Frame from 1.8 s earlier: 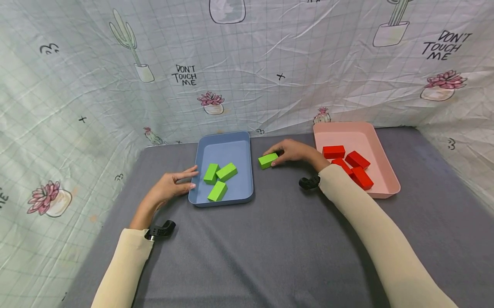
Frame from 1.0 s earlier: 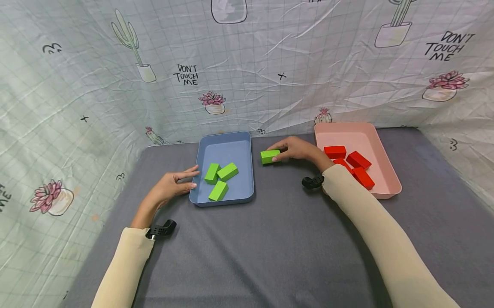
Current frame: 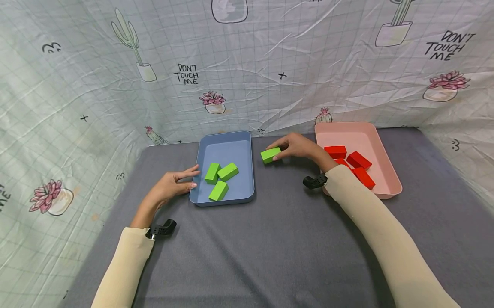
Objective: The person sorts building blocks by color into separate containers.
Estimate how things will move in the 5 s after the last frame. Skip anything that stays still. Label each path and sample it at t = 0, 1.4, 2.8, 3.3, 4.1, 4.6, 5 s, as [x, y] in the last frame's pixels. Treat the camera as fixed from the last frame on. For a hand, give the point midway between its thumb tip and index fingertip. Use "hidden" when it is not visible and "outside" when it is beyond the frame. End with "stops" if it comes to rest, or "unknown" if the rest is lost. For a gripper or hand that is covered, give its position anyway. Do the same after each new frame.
green rectangular block: [270, 155] [268, 157] [262, 159] [258, 161] [248, 165] [245, 167] [244, 168]
right hand: [269, 155] [266, 158] [260, 159] [256, 162] [245, 166] [242, 167] [241, 169]

